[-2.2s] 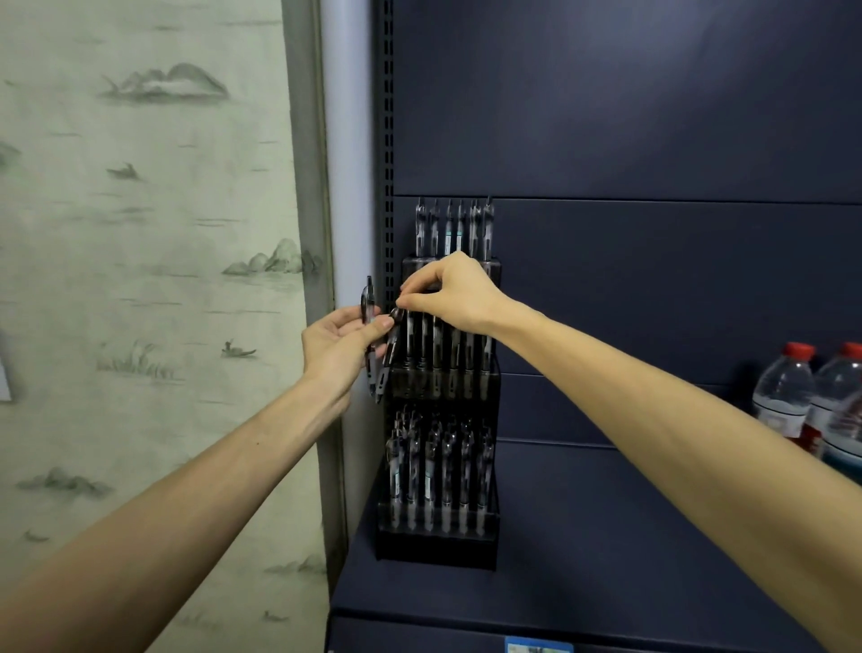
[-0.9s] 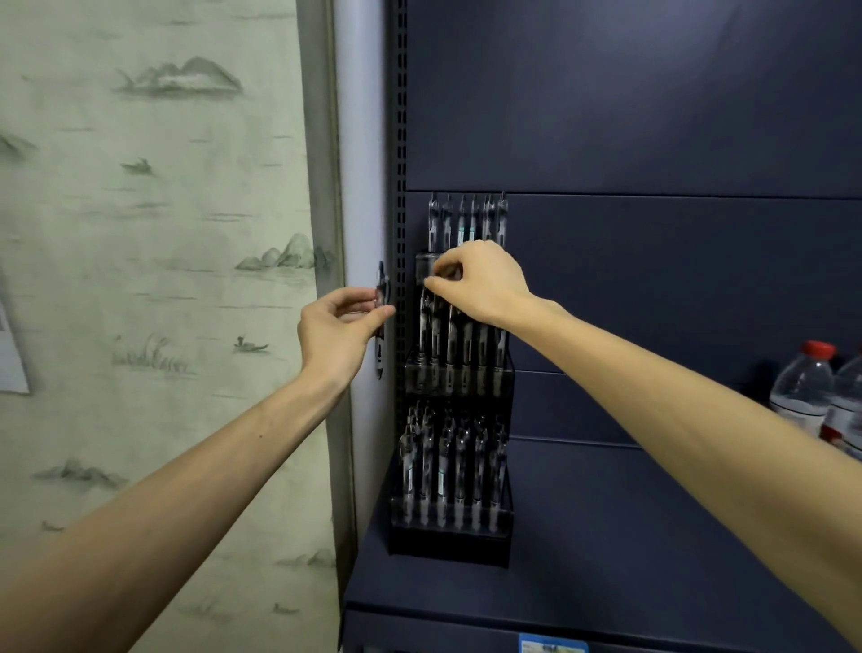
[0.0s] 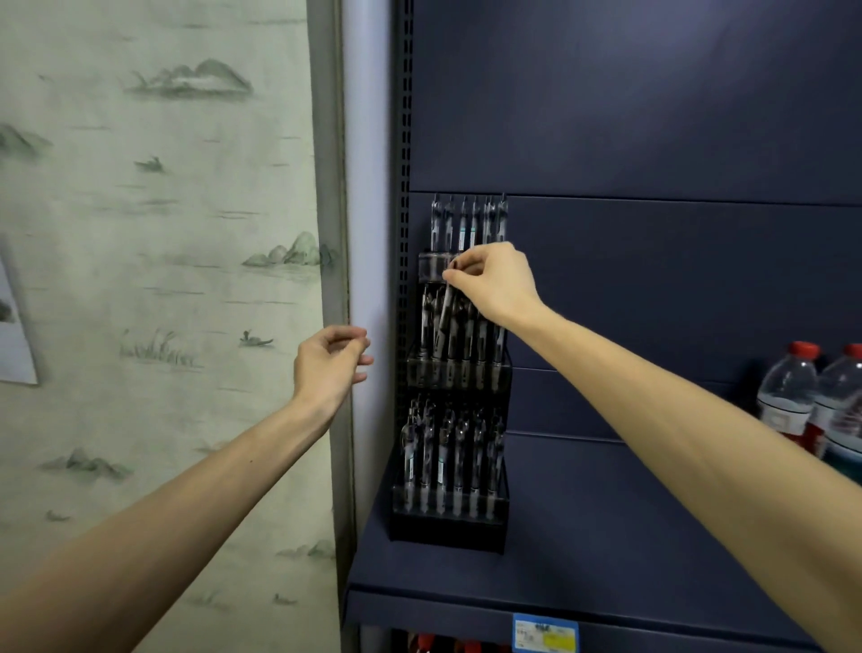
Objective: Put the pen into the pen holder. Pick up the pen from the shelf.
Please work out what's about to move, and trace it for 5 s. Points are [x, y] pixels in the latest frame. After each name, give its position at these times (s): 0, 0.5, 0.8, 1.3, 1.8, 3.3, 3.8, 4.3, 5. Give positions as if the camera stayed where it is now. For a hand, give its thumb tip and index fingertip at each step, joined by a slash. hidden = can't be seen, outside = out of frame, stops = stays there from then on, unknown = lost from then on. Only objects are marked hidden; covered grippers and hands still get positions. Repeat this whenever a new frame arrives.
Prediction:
black gel pen: [444, 314] [434, 334] hidden hidden hidden hidden hidden hidden hidden
left hand: [361, 343]/[365, 339] [358, 357]/[366, 352] [376, 361]/[383, 353] [544, 374]/[555, 377] outside outside outside outside outside
right hand: [446, 270]/[449, 273] [426, 303]/[442, 313] [476, 271]/[492, 260] [614, 363]/[630, 341] outside outside outside outside outside

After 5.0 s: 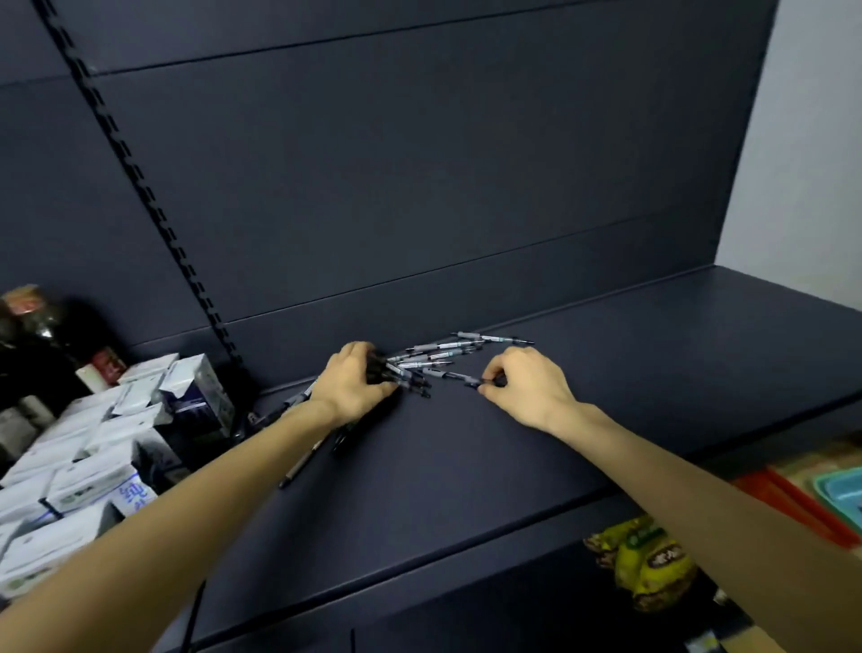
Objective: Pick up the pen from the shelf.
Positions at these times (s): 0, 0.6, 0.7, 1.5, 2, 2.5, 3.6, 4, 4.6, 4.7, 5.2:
bunch of black gel pens: [408, 364] [405, 364] [408, 365] [420, 357] [434, 355] [450, 355] [459, 309] [398, 302] [288, 301] [272, 309] [245, 329]
black gel pen: [492, 338] [492, 338] [492, 338] [492, 338] [492, 338] [485, 331] [490, 331] [477, 334] [397, 348] [379, 362] [338, 383]
left hand: [391, 390]/[371, 355] [394, 384]/[402, 351] [395, 380]/[406, 357] [409, 370]/[414, 354] [434, 364]/[432, 331] [441, 366]/[438, 354] [450, 324]/[443, 316] [397, 319]/[379, 313] [317, 311]/[286, 321] [301, 318]/[270, 330] [270, 347]/[249, 349]
right hand: [479, 383]/[483, 379] [457, 388]/[455, 380] [461, 383]/[459, 375] [461, 373]/[456, 363] [509, 340]/[500, 336] [540, 334]/[523, 329] [530, 330]/[519, 321] [480, 339]/[484, 326] [400, 351]/[402, 353] [382, 360]/[385, 364] [336, 394]/[341, 388]

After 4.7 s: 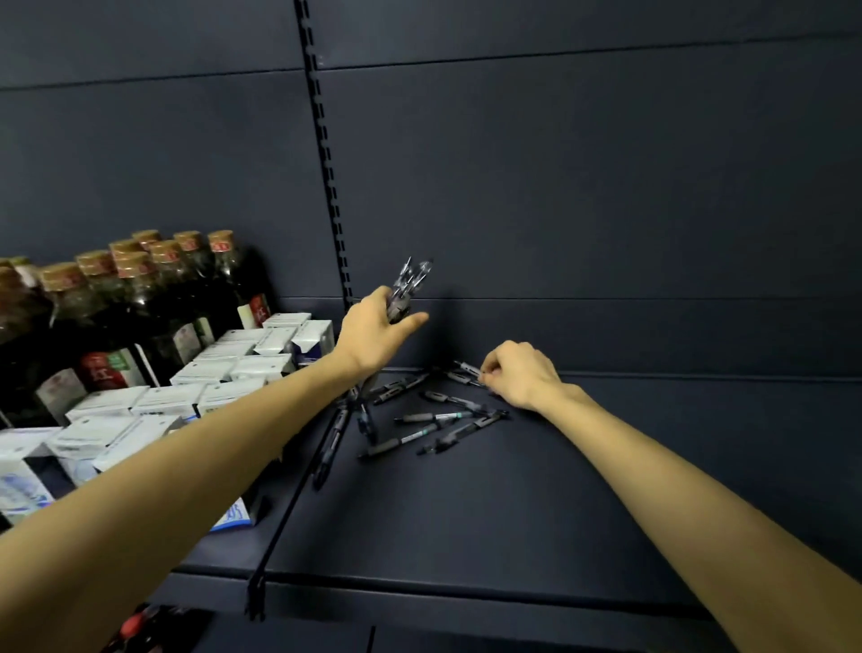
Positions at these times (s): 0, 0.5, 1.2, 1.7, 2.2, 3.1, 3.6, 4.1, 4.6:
bunch of black gel pens: [400, 298] [372, 309] [309, 295] [289, 287] [263, 299] [244, 317] [243, 312] [256, 304] [126, 288]
black gel pen: [477, 373] [430, 383] [375, 407] [362, 425] hidden hidden [374, 375] [388, 383] [284, 315]
black gel pen: [331, 446] [331, 446] [331, 446] [331, 446] [329, 455] [320, 458] [372, 369] [385, 387] [278, 332]
left hand: [423, 313]/[393, 316] [389, 331]/[371, 328] [345, 294]/[313, 316] [319, 290]/[299, 304] [297, 295]/[271, 332] [273, 327]/[265, 354] [275, 312]/[263, 336] [300, 318]/[272, 330] [174, 292]/[145, 319]
right hand: [484, 374]/[485, 378] [434, 393]/[440, 388] [381, 417]/[381, 411] [373, 428]/[360, 423] [335, 446]/[315, 450] [335, 461]/[317, 456] [373, 386]/[377, 387] [391, 394]/[394, 404] [270, 312]/[280, 319]

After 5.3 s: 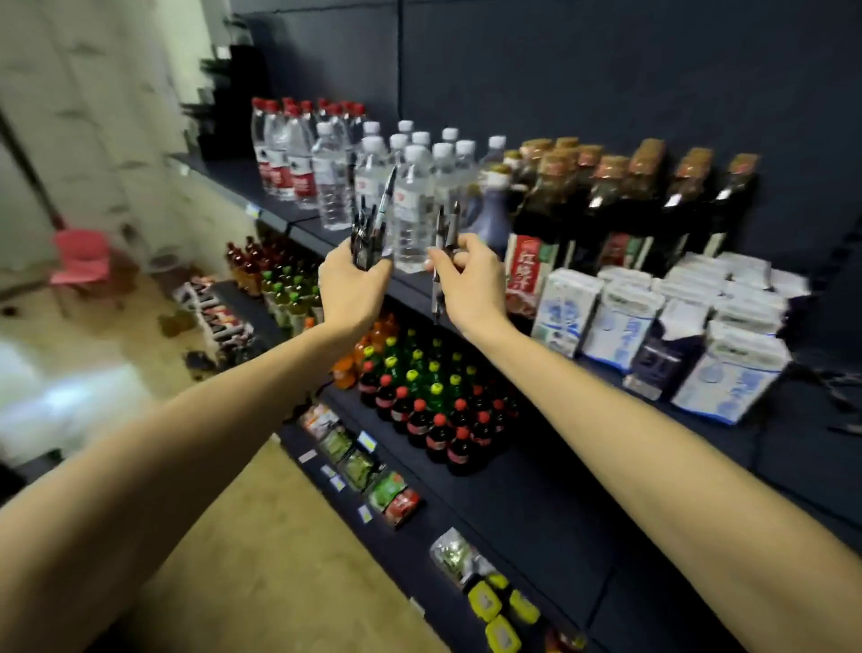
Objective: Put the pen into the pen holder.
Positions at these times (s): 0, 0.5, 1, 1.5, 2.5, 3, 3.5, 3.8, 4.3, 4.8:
bunch of black gel pens: [368, 244] [218, 311] [162, 253] [120, 200] [145, 82] [160, 65] [182, 65] [192, 66] [194, 73] [194, 76]
black gel pen: [451, 244] [285, 321] [221, 266] [172, 228] [201, 99] [191, 80] [194, 51] [193, 48] [194, 53] [199, 53]
black gel pen: [438, 265] [282, 335] [218, 277] [173, 239] [200, 106] [193, 86] [196, 59] [197, 60] [198, 63] [204, 66]
left hand: [376, 269]/[366, 278] [236, 314]/[235, 318] [175, 252]/[176, 269] [133, 201]/[134, 206] [155, 90]/[153, 84] [167, 65]/[167, 70] [186, 64]/[185, 71] [195, 65]/[194, 69] [198, 73]/[195, 76] [198, 76]/[195, 78]
right hand: [425, 250]/[434, 258] [273, 325]/[284, 322] [213, 273]/[218, 275] [164, 229]/[171, 230] [197, 96]/[198, 93] [188, 74]/[189, 73] [191, 47]/[194, 48] [192, 48]/[192, 49] [192, 53]/[194, 54] [202, 56]/[198, 58]

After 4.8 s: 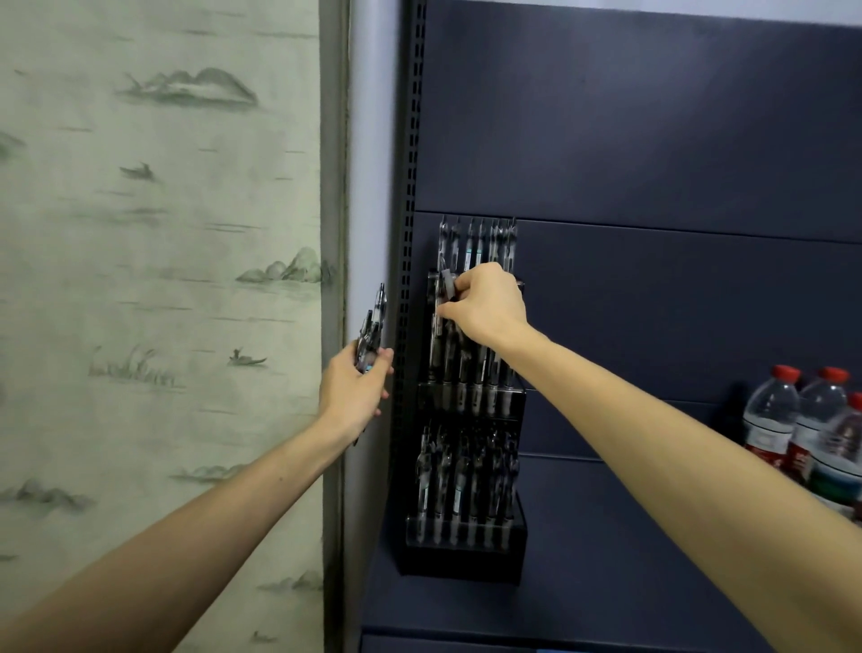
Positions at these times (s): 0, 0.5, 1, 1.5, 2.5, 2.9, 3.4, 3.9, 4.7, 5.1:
bunch of black gel pens: [369, 347] [378, 338] [380, 340] [378, 338] [377, 335] [388, 319] [381, 327] [376, 339] [335, 340] [330, 347]
black gel pen: [450, 302] [451, 297] [447, 296] [454, 289] [454, 285] [441, 313] [441, 324] [440, 314] hidden hidden
black gel pen: [438, 327] [438, 324] [436, 325] [437, 322] [427, 345] [427, 345] hidden hidden hidden hidden
black gel pen: hidden hidden hidden hidden hidden hidden hidden hidden [400, 342] [422, 286]
left hand: [385, 347]/[383, 354] [397, 336]/[396, 342] [395, 338]/[394, 345] [395, 339]/[393, 343] [393, 335]/[391, 339] [407, 318]/[407, 328] [398, 327]/[399, 332] [393, 340]/[392, 343] [358, 338]/[360, 341] [349, 349]/[352, 364]
right hand: [448, 308]/[457, 316] [446, 308]/[458, 315] [443, 307]/[450, 311] [450, 300]/[454, 307] [448, 259]/[470, 286] [441, 270]/[447, 274] [436, 285]/[442, 292] [439, 267]/[445, 275] [405, 345]/[405, 331] [424, 298]/[423, 295]

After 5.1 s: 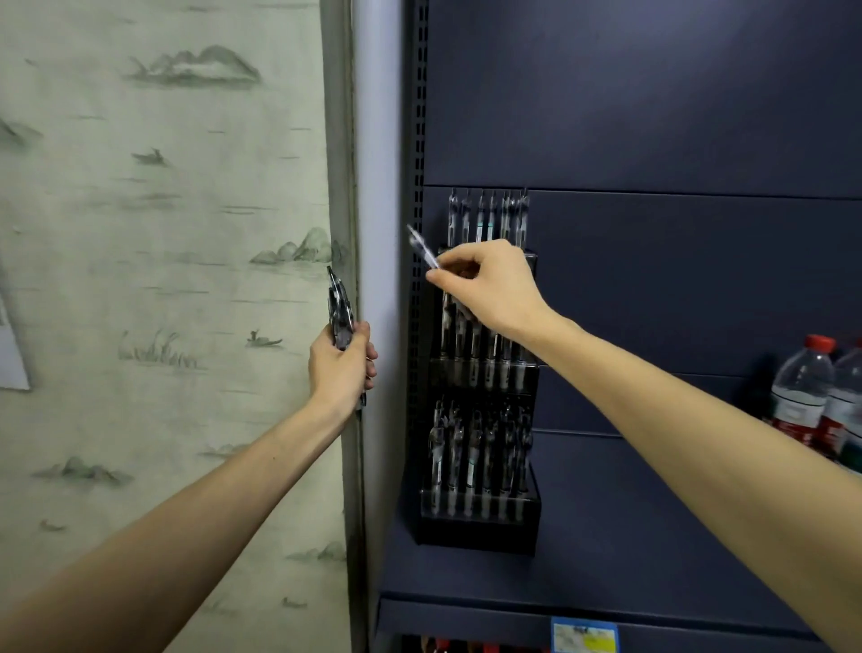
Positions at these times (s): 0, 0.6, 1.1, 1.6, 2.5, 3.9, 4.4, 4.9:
bunch of black gel pens: [342, 324] [381, 336] [390, 322] [384, 317] [398, 306] [420, 278] [416, 233] [406, 240]
black gel pen: [431, 260] [447, 298] [446, 299] [447, 299] hidden hidden hidden hidden
black gel pen: hidden hidden hidden hidden hidden [533, 233] [501, 238] [482, 256]
left hand: [361, 326]/[365, 341] [397, 339]/[398, 346] [407, 325]/[406, 333] [401, 318]/[402, 328] [422, 305]/[420, 319] [441, 278]/[436, 295] [439, 219]/[440, 241] [428, 228]/[430, 251]
right hand: [433, 271]/[432, 269] [442, 279]/[452, 279] [449, 281]/[457, 256] [446, 285]/[445, 233] [433, 251]/[431, 245] [542, 185]/[543, 190] [505, 200]/[509, 196] [477, 242]/[487, 243]

